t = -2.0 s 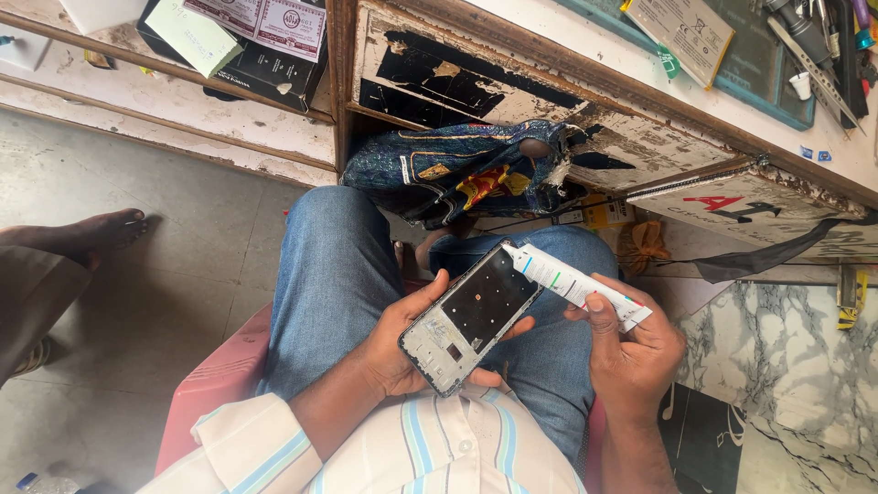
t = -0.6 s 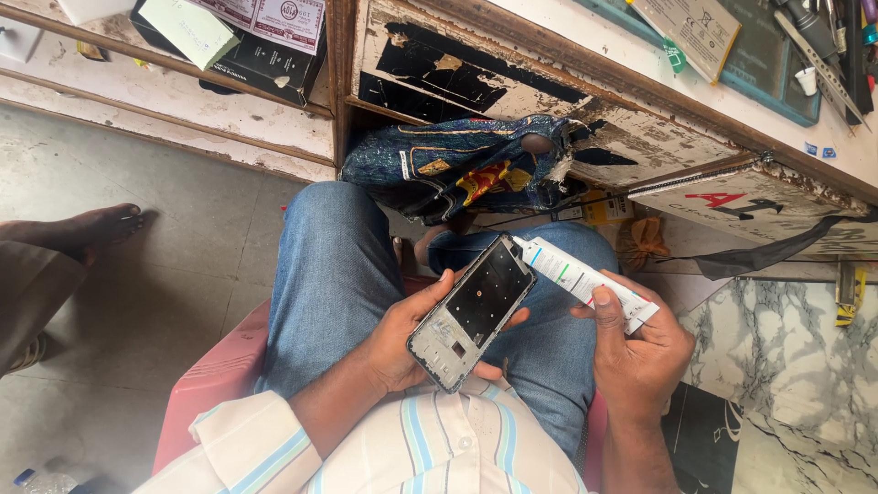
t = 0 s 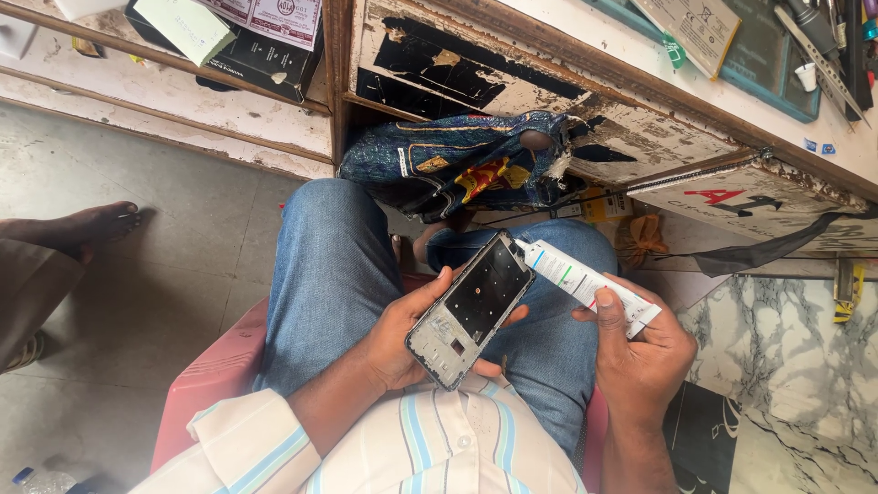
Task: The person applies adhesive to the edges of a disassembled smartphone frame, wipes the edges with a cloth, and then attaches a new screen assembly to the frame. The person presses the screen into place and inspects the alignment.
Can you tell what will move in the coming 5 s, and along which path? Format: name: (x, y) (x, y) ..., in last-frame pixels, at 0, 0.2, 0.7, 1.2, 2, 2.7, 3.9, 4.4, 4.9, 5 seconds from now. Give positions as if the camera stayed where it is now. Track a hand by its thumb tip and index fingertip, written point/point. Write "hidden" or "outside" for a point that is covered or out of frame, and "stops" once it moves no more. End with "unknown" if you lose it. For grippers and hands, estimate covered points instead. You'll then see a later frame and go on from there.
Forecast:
smartphone frame: (471, 310) (469, 310) (469, 308) (458, 310) (438, 299) (460, 300) (463, 306) (467, 305) (467, 305) (459, 299)
white adhesive tube: (590, 287) (592, 288) (593, 290) (648, 281) (628, 277) (603, 292) (600, 296) (601, 296) (603, 297) (617, 294)
left hand: (443, 265)/(499, 264) (443, 265)/(499, 264) (441, 264)/(499, 266) (426, 261)/(498, 265) (406, 255)/(480, 252) (423, 266)/(484, 248) (429, 274)/(488, 258) (433, 275)/(484, 253) (436, 279)/(480, 246) (428, 269)/(486, 255)
right hand: (600, 294)/(603, 279) (601, 296)/(603, 281) (603, 296)/(604, 281) (686, 301)/(663, 282) (665, 297)/(644, 279) (624, 310)/(616, 286) (613, 308)/(609, 291) (618, 306)/(611, 291) (621, 307)/(613, 292) (644, 309)/(632, 292)

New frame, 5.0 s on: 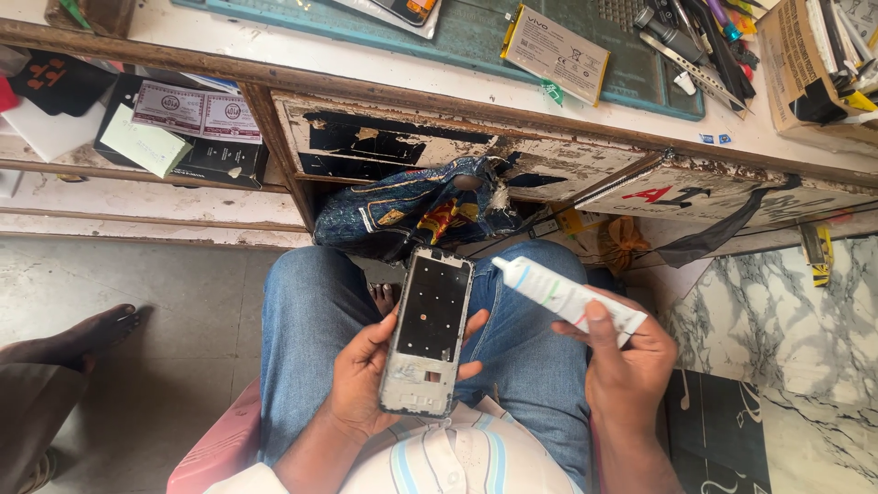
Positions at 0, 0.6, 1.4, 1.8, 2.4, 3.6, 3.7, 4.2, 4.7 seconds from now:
smartphone frame: (427, 333) (420, 333) (440, 349) (443, 354) (436, 351) (439, 362) stops
white adhesive tube: (571, 299) (557, 280) (487, 256) (492, 260) (495, 260) (495, 281) stops
small white tube cap: (685, 84) (685, 84) (685, 84) (685, 84) (684, 62) (525, 254) stops
left hand: (392, 311)/(445, 287) (363, 287)/(456, 283) (379, 304)/(465, 312) (388, 310)/(477, 331) (385, 308)/(466, 315) (393, 322)/(466, 334) stops
right hand: (595, 308)/(584, 294) (565, 314)/(549, 280) (478, 350)/(477, 305) (488, 335)/(478, 318) (693, 74)/(706, 54) (534, 262)/(515, 251) (531, 263)/(513, 253) (530, 265)/(512, 256) (526, 268)/(511, 259)

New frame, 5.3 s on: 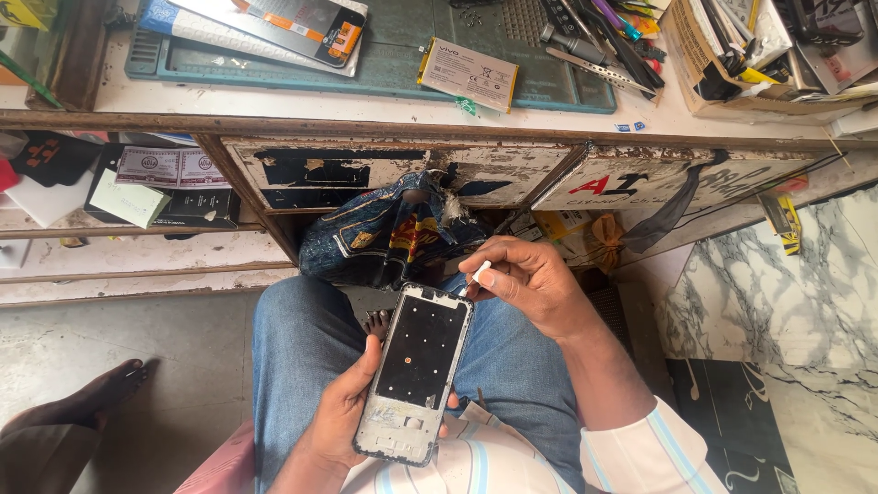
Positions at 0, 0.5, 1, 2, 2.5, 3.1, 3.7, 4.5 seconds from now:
smartphone frame: (413, 375) (415, 376) (412, 374) (413, 372) (414, 375) (416, 373) (395, 354) (386, 343)
white adhesive tube: (462, 292) (465, 296) hidden hidden hidden hidden outside outside
small white tube cap: (481, 270) (474, 281) (471, 289) (476, 290) (476, 292) (479, 285) (534, 151) outside
left hand: (368, 339)/(437, 344) (370, 340)/(437, 347) (367, 338)/(438, 343) (367, 334)/(443, 346) (368, 338)/(439, 345) (367, 338)/(441, 341) (344, 327)/(416, 324) (321, 313)/(406, 312)
right hand: (484, 279)/(469, 271) (480, 287)/(465, 275) (480, 287)/(469, 290) (485, 292)/(473, 293) (482, 297)/(467, 294) (484, 289)/(470, 290) outside outside

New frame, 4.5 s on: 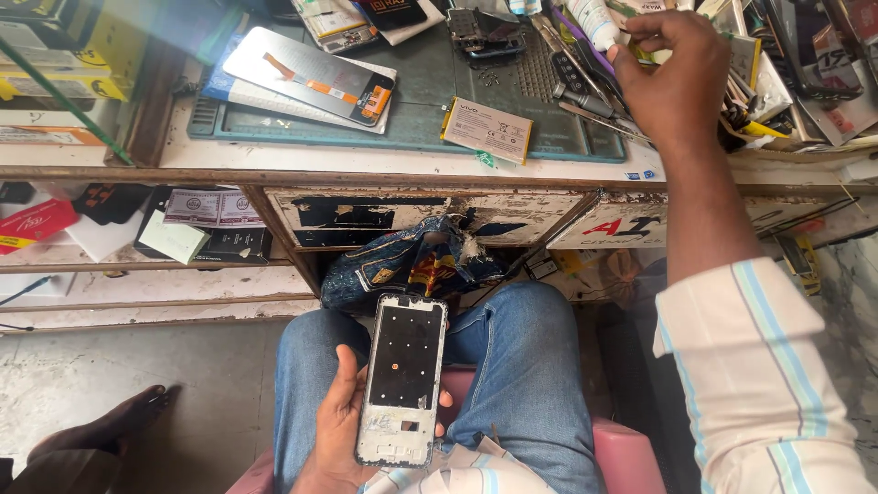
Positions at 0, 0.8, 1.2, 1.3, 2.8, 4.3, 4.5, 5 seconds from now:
smartphone frame: (402, 380) (387, 380) (384, 381) (383, 379) (380, 363) (392, 365) stops
left hand: (342, 348)/(422, 351) (343, 355)/(399, 332) (342, 353)/(408, 338) (342, 353)/(408, 337) (338, 341)/(387, 314) (353, 339)/(402, 317) stops
right hand: (621, 53)/(631, 30) (345, 97)/(359, 48) (338, 120)/(347, 41) (331, 113)/(344, 36) (281, 37)/(275, 29) (123, 218)/(116, 212) (104, 221)/(129, 224) (115, 190)/(98, 186)

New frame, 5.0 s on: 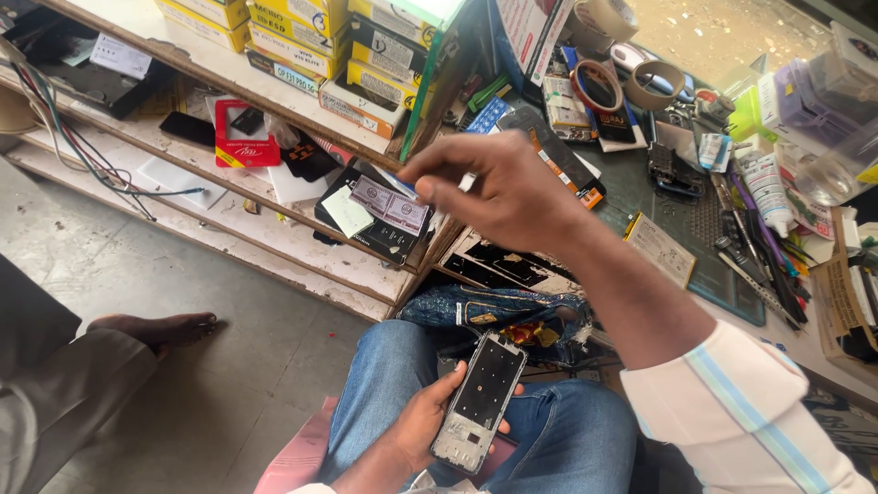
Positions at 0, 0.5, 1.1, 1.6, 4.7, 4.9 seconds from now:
smartphone frame: (479, 403) (477, 401) (476, 398) (471, 390) (459, 382) (458, 379)
left hand: (457, 363)/(502, 366) (456, 360)/(500, 359) (456, 356)/(502, 360) (448, 352)/(495, 353) (430, 347)/(481, 351) (426, 347)/(474, 343)
right hand: (426, 186)/(411, 176) (584, 136)/(589, 123) (554, 185)/(576, 163) (556, 182)/(584, 142) (650, 68)/(657, 58) (650, 72)/(657, 62)

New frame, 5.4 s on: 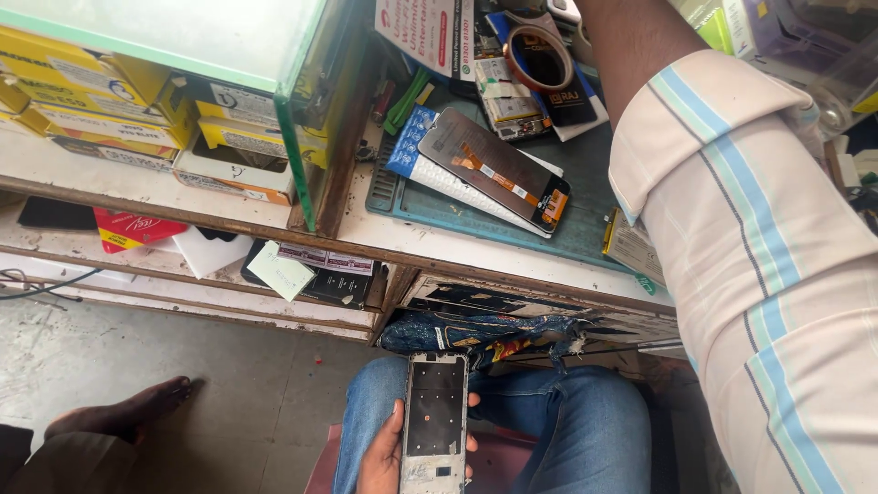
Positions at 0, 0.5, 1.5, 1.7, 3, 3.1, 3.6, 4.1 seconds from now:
smartphone frame: (435, 425) (435, 423) (454, 450) (452, 449) (455, 455) (457, 454) (457, 459) (451, 454)
small white cloth: hidden hidden (604, 447) (594, 453) (622, 448) (623, 448) outside hidden
left hand: (396, 400)/(443, 377) (398, 395)/(446, 373) (425, 418)/(475, 408) (422, 416)/(473, 405) (426, 421)/(477, 411) (426, 421)/(478, 411) (427, 424)/(480, 414) (420, 420)/(474, 410)
right hand: (585, 31)/(589, 10) (632, 86)/(632, 56) (592, 456)/(593, 439) (585, 457)/(581, 428) (609, 441)/(617, 433) (609, 441)/(617, 434) outside outside

